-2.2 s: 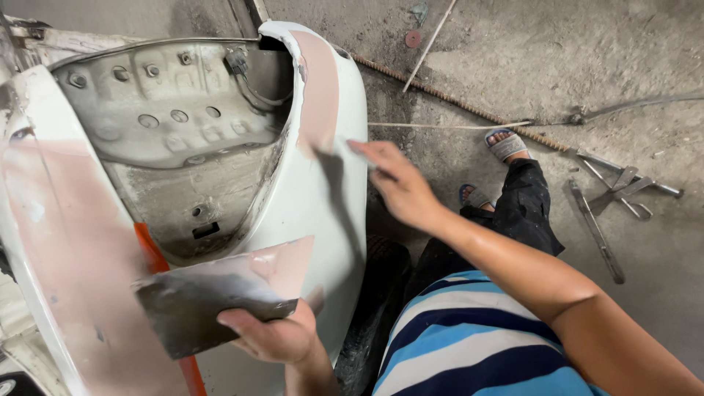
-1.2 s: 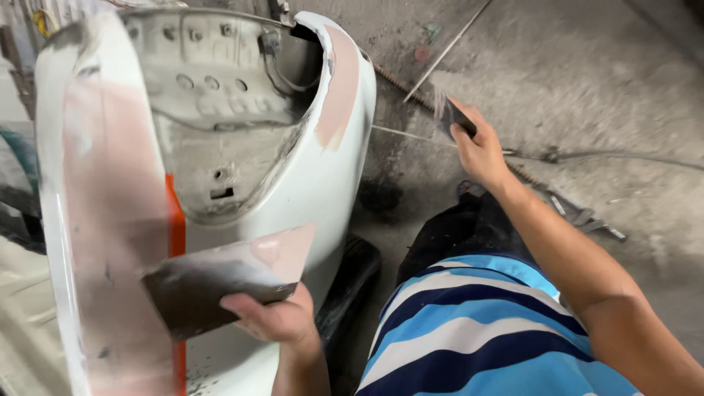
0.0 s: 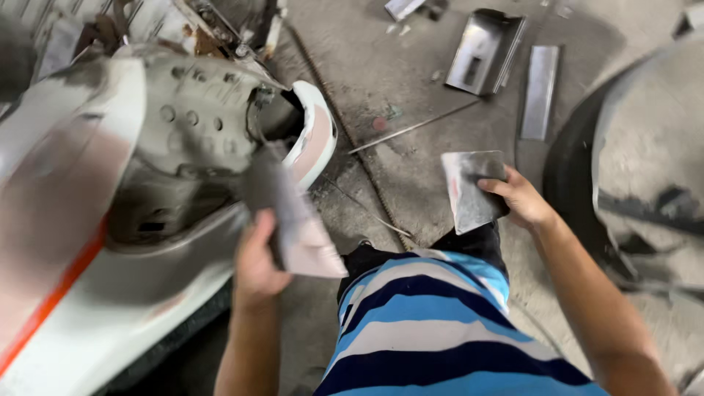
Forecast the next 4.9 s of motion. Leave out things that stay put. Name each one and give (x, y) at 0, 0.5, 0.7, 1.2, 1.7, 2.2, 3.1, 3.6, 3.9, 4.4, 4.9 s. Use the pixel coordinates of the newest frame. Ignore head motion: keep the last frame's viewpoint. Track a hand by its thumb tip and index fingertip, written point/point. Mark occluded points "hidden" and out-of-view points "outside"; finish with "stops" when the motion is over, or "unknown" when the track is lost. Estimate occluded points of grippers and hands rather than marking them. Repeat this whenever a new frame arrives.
large metal plate with pink filler: (292, 218) (237, 255) (200, 336) (307, 333) (409, 231) (418, 222) (377, 166) (392, 198) (390, 198) (386, 189) (382, 165)
small metal filler spreader: (475, 189) (565, 25) outside (313, 44) (259, 149) (259, 148) (364, 150) (262, 141) (252, 143) (263, 115) (313, 107)
left hand: (266, 218)/(286, 204) (198, 265)/(207, 228) (174, 344)/(167, 316) (316, 351)/(300, 330) (418, 244)/(403, 235) (431, 234)/(415, 227) (393, 177)/(380, 169) (407, 211)/(387, 200) (404, 210)/(386, 201) (400, 202)/(383, 193) (393, 170)/(377, 164)
right hand: (481, 184)/(474, 169) outside/(546, 7) outside (375, 71)/(343, 102) (285, 126)/(273, 152) (274, 123)/(266, 148) (393, 132)/(375, 156) (282, 120)/(275, 149) (262, 116)/(258, 142) (302, 95)/(295, 119) (361, 80)/(346, 110)

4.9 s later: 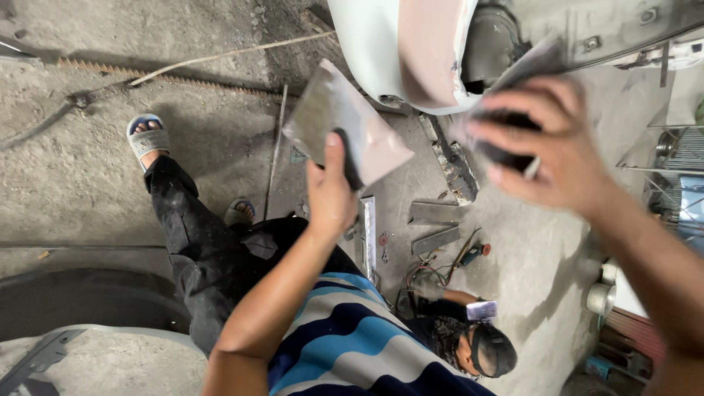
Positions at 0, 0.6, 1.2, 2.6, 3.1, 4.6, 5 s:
large metal plate with pink filler: (344, 126) (347, 145) (325, 136) (361, 166) (312, 139) (295, 218) (292, 218)
small metal filler spreader: (515, 105) (527, 77) (496, 66) (448, 220) (521, 172) (527, 55) (520, 42)
left hand: (335, 136)/(343, 120) (322, 153)/(339, 139) (306, 145)/(320, 130) (346, 172)/(358, 159) (286, 153)/(306, 134) (288, 237)/(281, 208) (287, 236)/(279, 208)
right hand: (490, 173)/(472, 137) (478, 145)/(468, 114) (477, 121)/(454, 97) (489, 270)/(451, 226) (476, 229)/(471, 195) (507, 98)/(489, 80) (496, 87)/(480, 69)

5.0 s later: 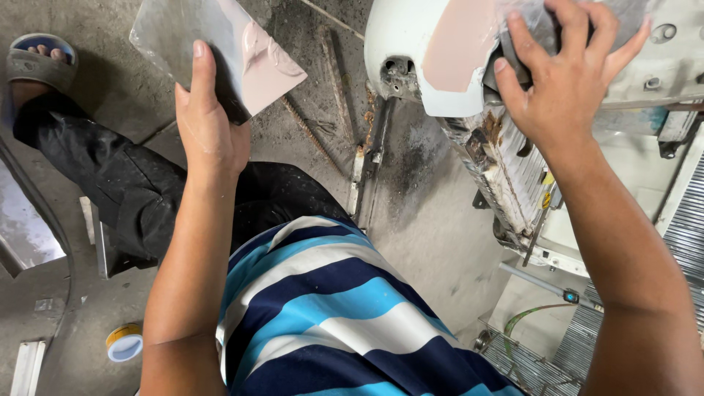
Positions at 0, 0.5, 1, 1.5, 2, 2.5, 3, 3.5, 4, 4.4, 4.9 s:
large metal plate with pink filler: (218, 49) (221, 50) (370, 138) (354, 123) (342, 112) (338, 104) (316, 92) (270, 62) outside outside outside
small metal filler spreader: (567, 33) (529, 82) (456, 178) (519, 112) (519, 87) (570, 28) (559, 71) (480, 174) (371, 118) (376, 166) (386, 148)
left hand: (196, 51)/(209, 31) (201, 50)/(213, 28) (349, 132)/(359, 118) (336, 129)/(352, 111) (325, 120)/(338, 103) (322, 114)/(334, 97) (297, 102)/(312, 84) (258, 77)/(269, 61) outside outside outside
right hand: (513, 79)/(516, 45) (484, 136)/(480, 108) (462, 237)/(439, 195) (477, 155)/(469, 131) (482, 136)/(476, 111) (517, 97)/(517, 65) (517, 136)/(507, 103) (481, 211)/(465, 165) (384, 158)/(367, 128) (367, 160)/(382, 156) (368, 119)/(389, 131)

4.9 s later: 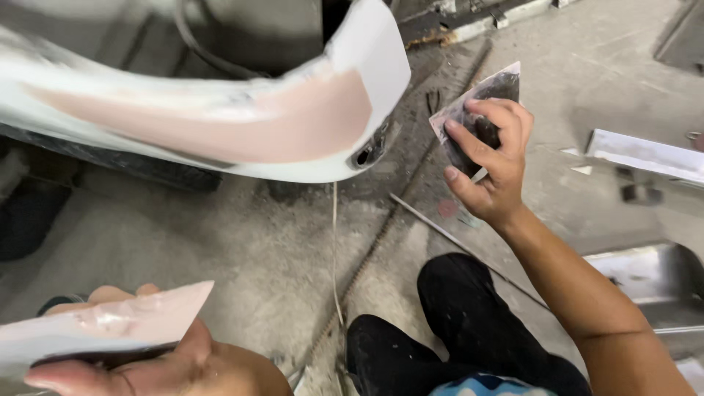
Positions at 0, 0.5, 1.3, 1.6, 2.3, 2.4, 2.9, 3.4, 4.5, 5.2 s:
large metal plate with pink filler: (99, 328) (208, 268) (189, 280) (188, 282) (182, 310) (175, 315) (180, 310) (321, 253) (280, 259) (256, 280)
small metal filler spreader: (477, 119) (446, 161) (407, 130) (385, 149) (403, 122) (410, 114) (370, 135) (411, 309) (422, 94) (458, 137)
left hand: (39, 343)/(65, 301) (215, 296)/(193, 266) (204, 311)/(156, 261) (206, 307)/(158, 264) (195, 339)/(152, 290) (191, 343)/(145, 294) (191, 333)/(150, 294) (305, 273)/(317, 243) (268, 282)/(263, 251) (261, 301)/(242, 266)
right hand: (442, 168)/(447, 125) (410, 225)/(403, 184) (380, 172)/(383, 130) (345, 198)/(348, 168) (410, 119)/(390, 104) (404, 104)/(383, 99) (330, 161)/(333, 163) (408, 329)/(401, 335) (394, 130)/(383, 133) (422, 152)/(408, 148)

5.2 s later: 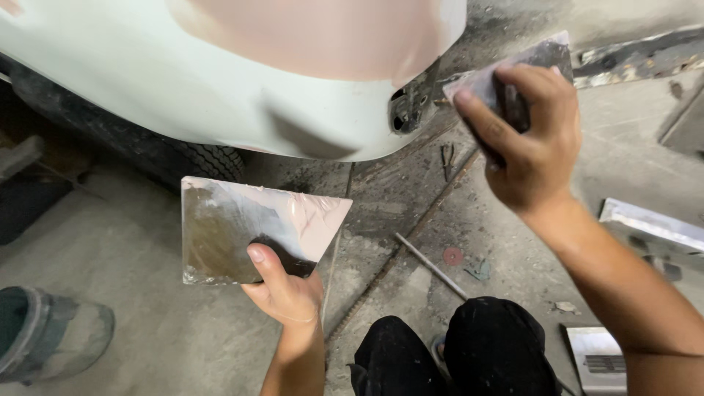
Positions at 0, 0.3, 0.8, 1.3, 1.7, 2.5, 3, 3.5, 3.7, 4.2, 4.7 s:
large metal plate with pink filler: (259, 231) (276, 243) (256, 326) (186, 381) outside outside outside outside outside outside outside
small metal filler spreader: (509, 93) (461, 160) (255, 301) (154, 354) outside outside outside outside outside outside outside
left hand: (259, 251)/(245, 216) (265, 261)/(270, 235) (244, 336)/(272, 337) outside/(191, 385) outside outside outside outside outside outside outside
right hand: (465, 118)/(455, 99) (435, 190)/(410, 180) (283, 314)/(243, 337) outside outside outside outside outside outside outside outside

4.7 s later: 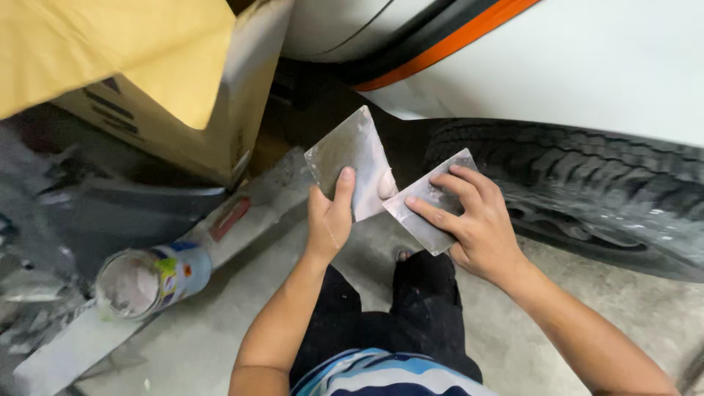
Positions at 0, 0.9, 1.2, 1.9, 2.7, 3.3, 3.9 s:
large metal plate with pink filler: (352, 165) (239, 181) (241, 183) (250, 184) (243, 193) stops
small metal filler spreader: (432, 202) (405, 176) (386, 123) (391, 113) (392, 115) (410, 136) (395, 116)
left hand: (348, 170)/(356, 163) (246, 196)/(244, 177) (241, 194)/(248, 179) (246, 187)/(262, 194) (238, 193)/(255, 197) (247, 189)/(261, 193) (241, 190)/(259, 198)
right hand: (456, 230)/(411, 204) (405, 197)/(383, 176) (401, 144)/(377, 122) (401, 130)/(384, 108) (404, 128)/(387, 108) (413, 162)/(397, 138) (409, 128)/(393, 111)

